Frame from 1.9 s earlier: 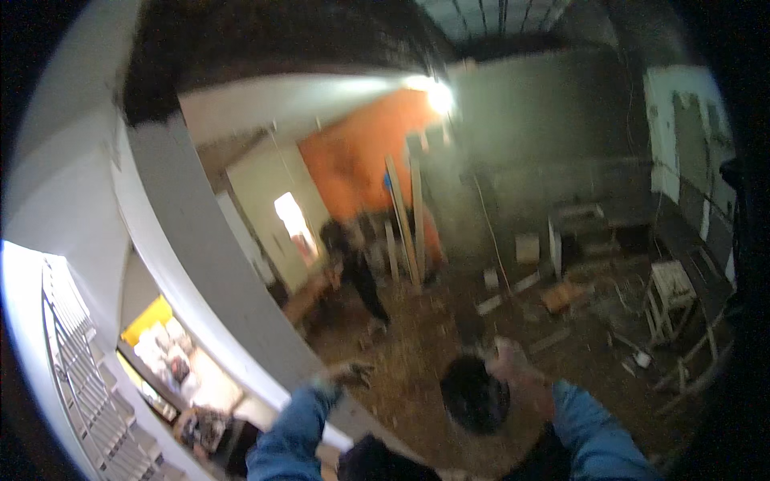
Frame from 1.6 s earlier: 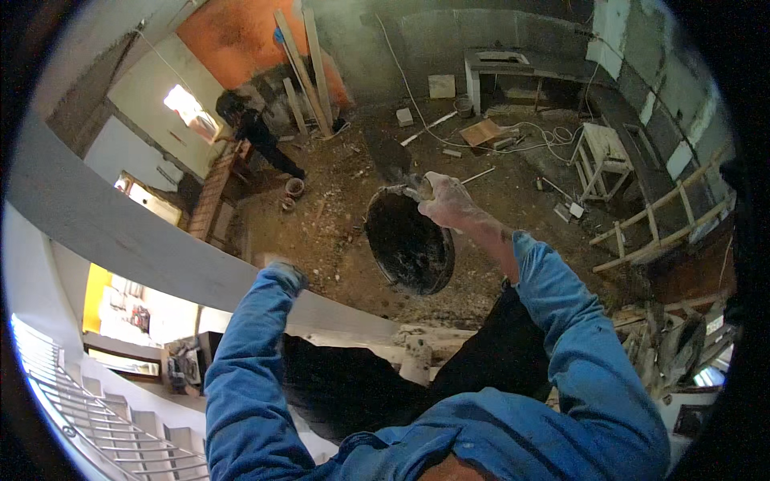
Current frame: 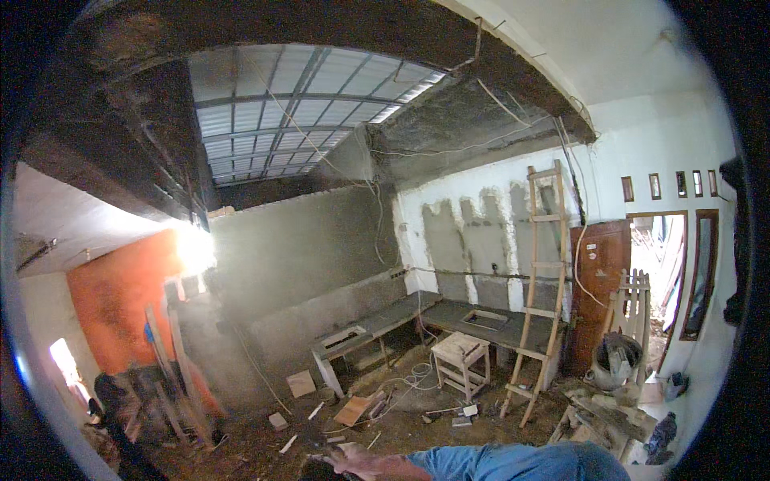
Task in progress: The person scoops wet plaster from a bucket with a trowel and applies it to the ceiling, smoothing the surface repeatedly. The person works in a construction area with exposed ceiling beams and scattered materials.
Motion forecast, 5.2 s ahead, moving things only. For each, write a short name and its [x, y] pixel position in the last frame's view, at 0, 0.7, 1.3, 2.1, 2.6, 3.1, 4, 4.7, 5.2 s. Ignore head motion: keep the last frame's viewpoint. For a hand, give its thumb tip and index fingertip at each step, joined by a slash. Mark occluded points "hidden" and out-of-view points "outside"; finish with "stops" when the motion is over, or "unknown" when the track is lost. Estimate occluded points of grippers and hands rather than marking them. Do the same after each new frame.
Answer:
black plaster bucket: [321, 470] outside outside outside outside outside outside outside outside
wooden-handled metal trowel: hidden [299, 452] [301, 471] outside outside outside outside outside outside
left hand: outside outside outside/[251, 479] outside outside outside [252, 480]/outside [238, 476]/outside [238, 477]/outside
right hand: [337, 471]/[333, 463] [312, 464]/[312, 465] [358, 446]/[362, 439] outside outside outside outside outside outside

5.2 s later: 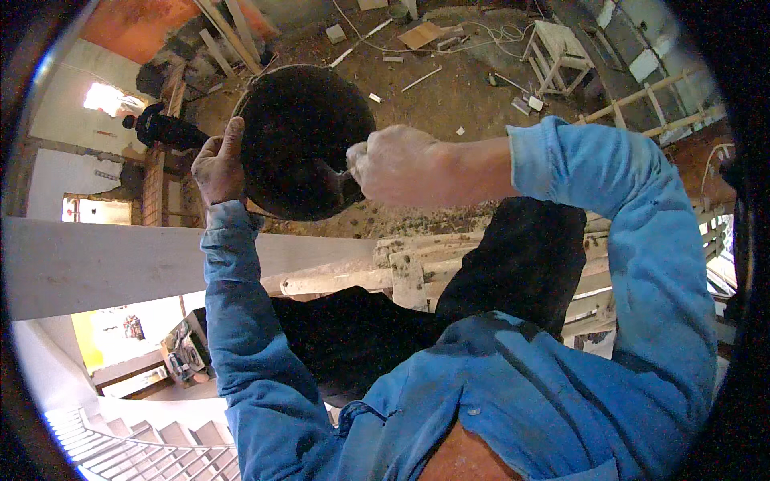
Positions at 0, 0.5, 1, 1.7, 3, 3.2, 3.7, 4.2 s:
black plaster bucket: [306, 143] [304, 143] [297, 132] [300, 132] [287, 129] [292, 128] [296, 130] [293, 137]
wooden-handled metal trowel: [338, 178] [305, 121] [317, 153] [315, 109] [329, 127] [333, 169] [355, 157] [344, 135]
left hand: [236, 120]/[238, 144] [242, 133]/[236, 142] [224, 136]/[222, 142] [232, 136]/[228, 141] [222, 138]/[218, 146] [236, 132]/[232, 140] [237, 130]/[234, 138] [243, 131]/[238, 136]
right hand: [390, 181]/[374, 162] [347, 138]/[330, 125] [361, 166]/[360, 159] [356, 117]/[349, 110] [359, 144]/[359, 131] [355, 169]/[363, 171] [386, 162]/[374, 147] [376, 143]/[375, 132]

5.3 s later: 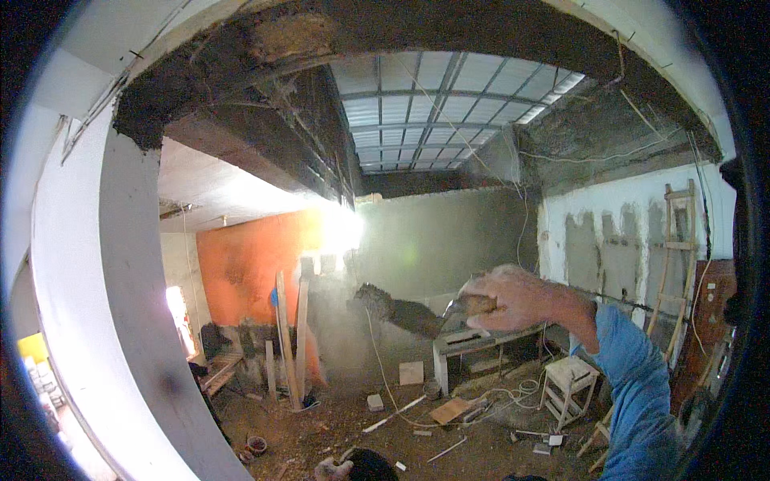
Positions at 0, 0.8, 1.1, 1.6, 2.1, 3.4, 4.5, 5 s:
black plaster bucket: [367, 467] [382, 477] [387, 480] [401, 477] [402, 478] outside outside outside
wooden-handled metal trowel: [427, 321] [405, 159] [436, 247] [391, 84] [396, 36] [393, 62] outside outside
left hand: [352, 461]/[345, 460] [381, 475]/[374, 473] [375, 480]/[370, 480] [389, 479]/[382, 475] outside/[387, 480] [395, 480]/[391, 479] [348, 465]/[339, 473] [344, 467]/[331, 477]
right hand: [477, 325]/[473, 299] [411, 173]/[411, 169] [469, 254]/[471, 255] [425, 128]/[431, 102] [418, 69]/[444, 56] [419, 89]/[435, 77] outside outside

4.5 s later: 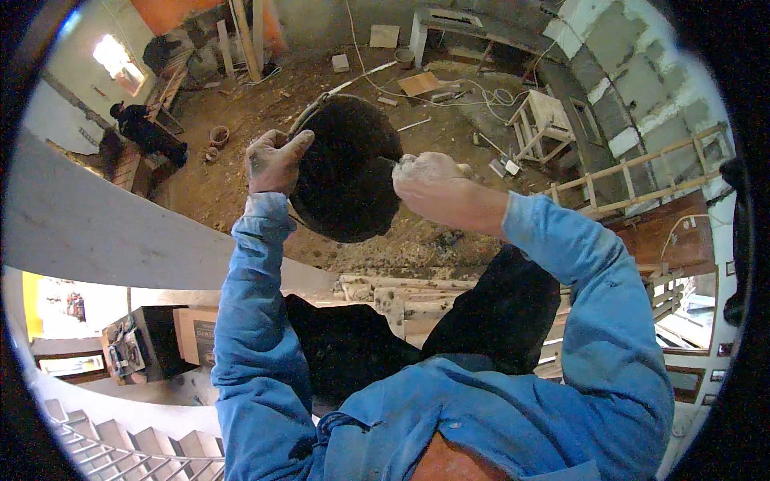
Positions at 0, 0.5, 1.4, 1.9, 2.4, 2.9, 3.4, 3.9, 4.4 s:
black plaster bucket: [344, 168] [340, 167] [359, 153] [347, 160] [374, 161] [377, 165] [374, 169] stops
wooden-handled metal trowel: [383, 177] [390, 191] hidden hidden hidden hidden hidden hidden hidden
left hand: [307, 134]/[296, 148] [302, 136]/[286, 154] [336, 151]/[328, 150] [338, 162]/[328, 159] [360, 161]/[352, 158] [365, 165]/[356, 160] [363, 170]/[353, 164] [370, 166]/[357, 164] [368, 166]/[359, 162]
right hand: [414, 193]/[414, 183] [430, 207]/[438, 188] unknown

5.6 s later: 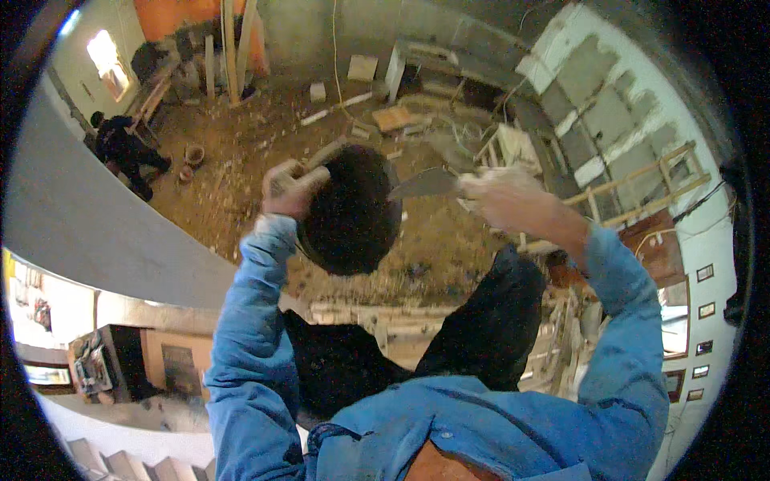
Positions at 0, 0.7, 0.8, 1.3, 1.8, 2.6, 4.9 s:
black plaster bucket: [349, 209] [339, 197] [340, 200] [330, 207] [335, 191] [332, 187] [343, 208]
wooden-handled metal trowel: [439, 183] [421, 178] [418, 178] [402, 174] outside hidden [460, 99]
left hand: [322, 178]/[308, 178] [314, 163]/[295, 175] [317, 165]/[295, 175] [303, 171]/[284, 177] [320, 176]/[305, 179] [319, 182]/[309, 182] [319, 166]/[314, 162]
right hand: [481, 204]/[483, 194] [390, 246]/[391, 237] [387, 248]/[389, 236] [459, 195]/[446, 157] outside unknown

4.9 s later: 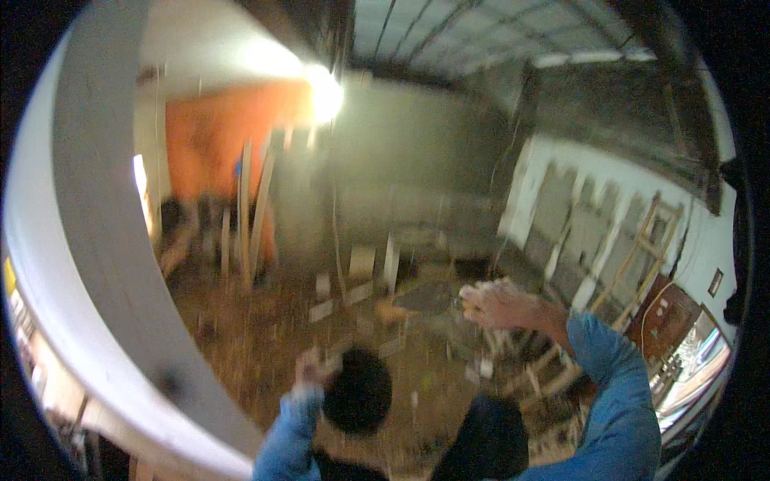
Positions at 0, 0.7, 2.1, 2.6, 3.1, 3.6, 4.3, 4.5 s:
black plaster bucket: [356, 391] [367, 391] [346, 397] [366, 380] [368, 374] [362, 387] [373, 382] [372, 382]
wooden-handled metal trowel: [439, 298] [384, 394] [424, 326] [484, 130] outside [506, 41] hidden outside
left hand: [334, 357]/[330, 354] [344, 372]/[329, 378] [325, 373]/[308, 376] [355, 376]/[343, 374] [357, 374]/[348, 372] [353, 384]/[343, 381] [359, 380]/[349, 378] [359, 380]/[348, 378]
right hand: [468, 311]/[472, 293] [408, 400]/[413, 394] [475, 339]/[463, 303] [561, 149]/[527, 108] [553, 15]/[535, 13] [554, 95]/[561, 88] outside outside

